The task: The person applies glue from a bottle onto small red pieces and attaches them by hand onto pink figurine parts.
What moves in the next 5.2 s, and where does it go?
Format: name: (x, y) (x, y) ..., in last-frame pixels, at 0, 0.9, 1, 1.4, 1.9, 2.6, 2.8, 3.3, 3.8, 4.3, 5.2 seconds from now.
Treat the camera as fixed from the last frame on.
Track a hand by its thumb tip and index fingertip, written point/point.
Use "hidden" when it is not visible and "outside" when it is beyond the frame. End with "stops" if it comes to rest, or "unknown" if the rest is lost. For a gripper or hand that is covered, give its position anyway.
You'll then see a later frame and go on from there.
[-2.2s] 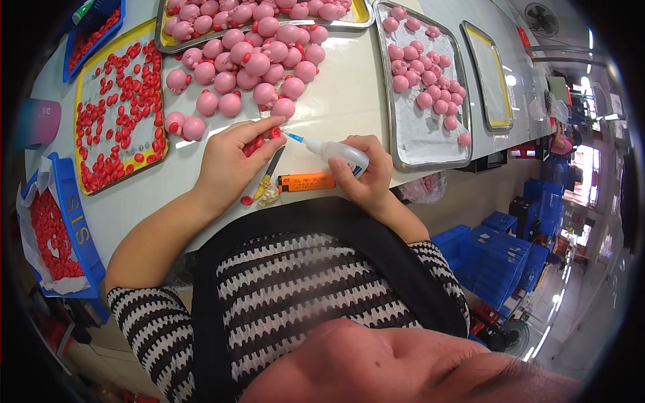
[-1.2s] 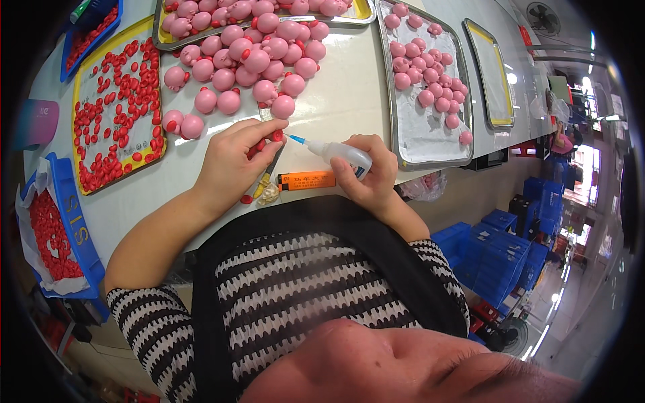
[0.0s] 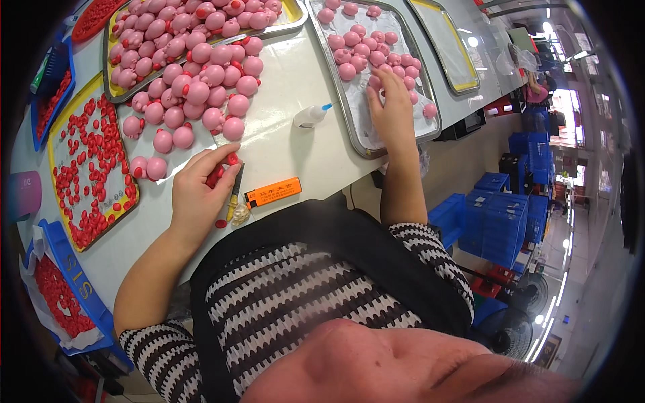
glue bottle with blue nozzle: (309, 117) (309, 117) (309, 117) (309, 117) (309, 117) (309, 117) (309, 117) (309, 117) (309, 117) (305, 123) (277, 142)
pink figurine part: (375, 83) (247, 161) (243, 166) (247, 179) (250, 177) (256, 161) (256, 162) (181, 131) (187, 134) stops
small red piece: (232, 158) (215, 173) (215, 173) (222, 189) (223, 186) (222, 170) (221, 169) hidden hidden hidden hidden
handful of small red pieces: (215, 175) (204, 180) (203, 181) (199, 183) (200, 180) (202, 186) (202, 186) (161, 174) (171, 188) (186, 185) (180, 173)
left hand: (236, 169)/(235, 147) (215, 182)/(218, 162) (215, 182)/(217, 162) (213, 185)/(215, 168) (214, 185)/(214, 167) (221, 180)/(216, 162) (221, 180)/(217, 161) (146, 148)/(160, 143) (160, 154)/(181, 156) (186, 152)/(201, 144) (199, 162)/(207, 150)
right hand: (375, 90)/(377, 73) (240, 180)/(228, 148) (237, 179)/(222, 153) (239, 192)/(224, 168) (235, 188)/(223, 168) (240, 174)/(233, 158) (240, 174)/(232, 156) (246, 168)/(235, 148) (287, 138)/(322, 115) (272, 138)/(288, 114) (251, 166)/(252, 139)

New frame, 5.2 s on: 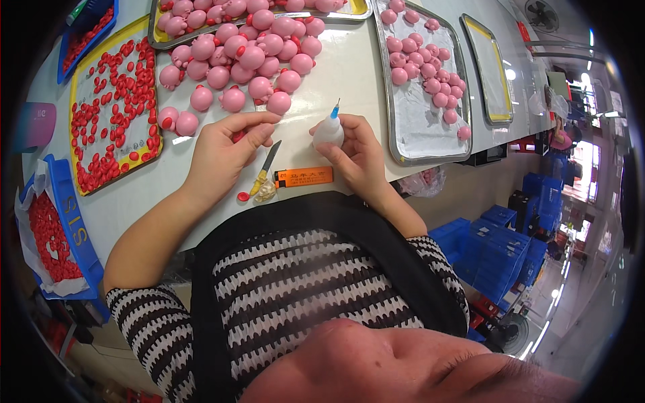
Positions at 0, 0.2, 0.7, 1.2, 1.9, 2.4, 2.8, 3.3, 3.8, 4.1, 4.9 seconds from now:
glue bottle with blue nozzle: (329, 131) (330, 132) (338, 148) (333, 152) (338, 153) (344, 151) (351, 112) stops
pink figurine part: (439, 100) (439, 100) (439, 100) (439, 100) (439, 100) (439, 100) (439, 100) (448, 104) (451, 108) (356, 156) (296, 157)
small red piece: (265, 120) (267, 121) (265, 125) (265, 129) (268, 133) (268, 133) (305, 136) (312, 141) (298, 141) (289, 140) (279, 155)
handful of small red pieces: (239, 136) (238, 136) (238, 140) (238, 143) (242, 146) (262, 145) (278, 143) (285, 148) (269, 148) (259, 147) hidden
left hand: (267, 129)/(275, 119) (266, 126)/(274, 111) (269, 134)/(266, 118) (268, 138)/(266, 122) (272, 142)/(268, 125) (273, 142)/(267, 126) (307, 145)/(302, 127) (315, 151)/(310, 132) (299, 151)/(295, 133) (293, 152)/(288, 134) (279, 161)/(278, 140)
right hand: (320, 149)/(327, 121) (322, 146)/(330, 120) (328, 160)/(338, 141) (317, 159)/(330, 145) (324, 158)/(335, 147) (330, 156)/(337, 147) (371, 123)/(389, 98) (465, 117)/(470, 103) (466, 111)/(470, 98) (373, 177)/(373, 139) (299, 164)/(295, 141)

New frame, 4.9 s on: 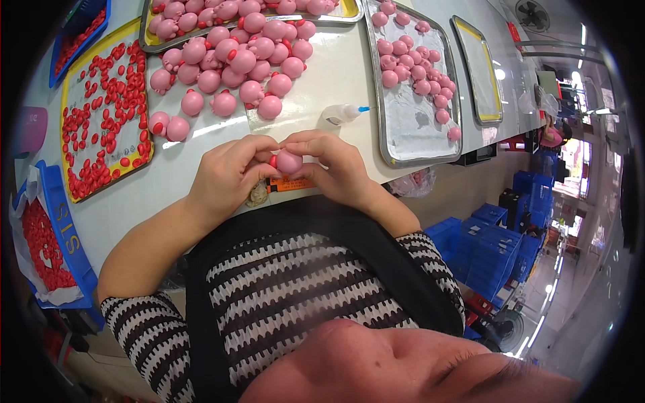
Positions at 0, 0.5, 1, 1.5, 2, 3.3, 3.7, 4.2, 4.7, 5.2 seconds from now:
pink figurine part: (288, 161) (288, 170) (298, 153) (297, 151) (299, 152) (296, 163) (301, 168) (312, 169) (321, 167) (321, 152)
small red piece: (273, 161) (270, 173) (284, 152) (281, 150) (282, 154) (288, 168) (291, 169) (301, 168) (309, 170) (304, 152)
handful of small red pieces: hidden hidden (251, 160) (249, 161) (247, 161) (261, 161) (264, 159) (268, 156) (273, 153) (271, 160)
left hand: (274, 167)/(273, 146) (275, 179)/(275, 143) (282, 165)/(284, 142) (282, 159)/(283, 145) (279, 163)/(282, 146) (289, 168)/(298, 146) (296, 165)/(301, 146) (307, 165)/(313, 147) (300, 161)/(305, 136) (303, 164)/(306, 143)
right hand: (294, 170)/(289, 147) (290, 174)/(280, 157) (299, 171)/(302, 136) (302, 171)/(302, 135) (302, 173)/(301, 137) (303, 166)/(297, 149) (314, 183)/(299, 151) (325, 196)/(311, 154) (322, 189)/(324, 152) (315, 171)/(324, 143)

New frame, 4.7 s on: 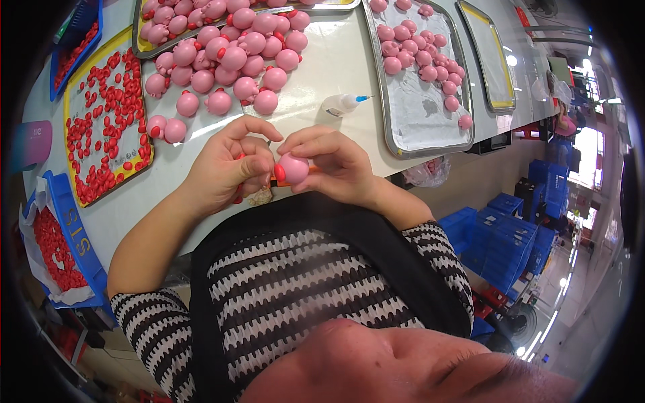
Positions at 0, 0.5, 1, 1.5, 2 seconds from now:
pink figurine part: (293, 168) (293, 151) (220, 97) (148, 101) (148, 101)
small red piece: (279, 172) (276, 152) hidden hidden hidden
handful of small red pieces: (240, 157) (241, 164) (200, 169) (207, 199) hidden
left hand: (264, 165)/(278, 135) (276, 166)/(277, 143) (203, 108)/(219, 117) (212, 148)/(233, 163) (224, 176)/(241, 185)
right hand: (297, 192)/(293, 153) (292, 171)/(295, 142) (287, 163)/(285, 127) (288, 188)/(280, 167) (274, 234)/(269, 219)

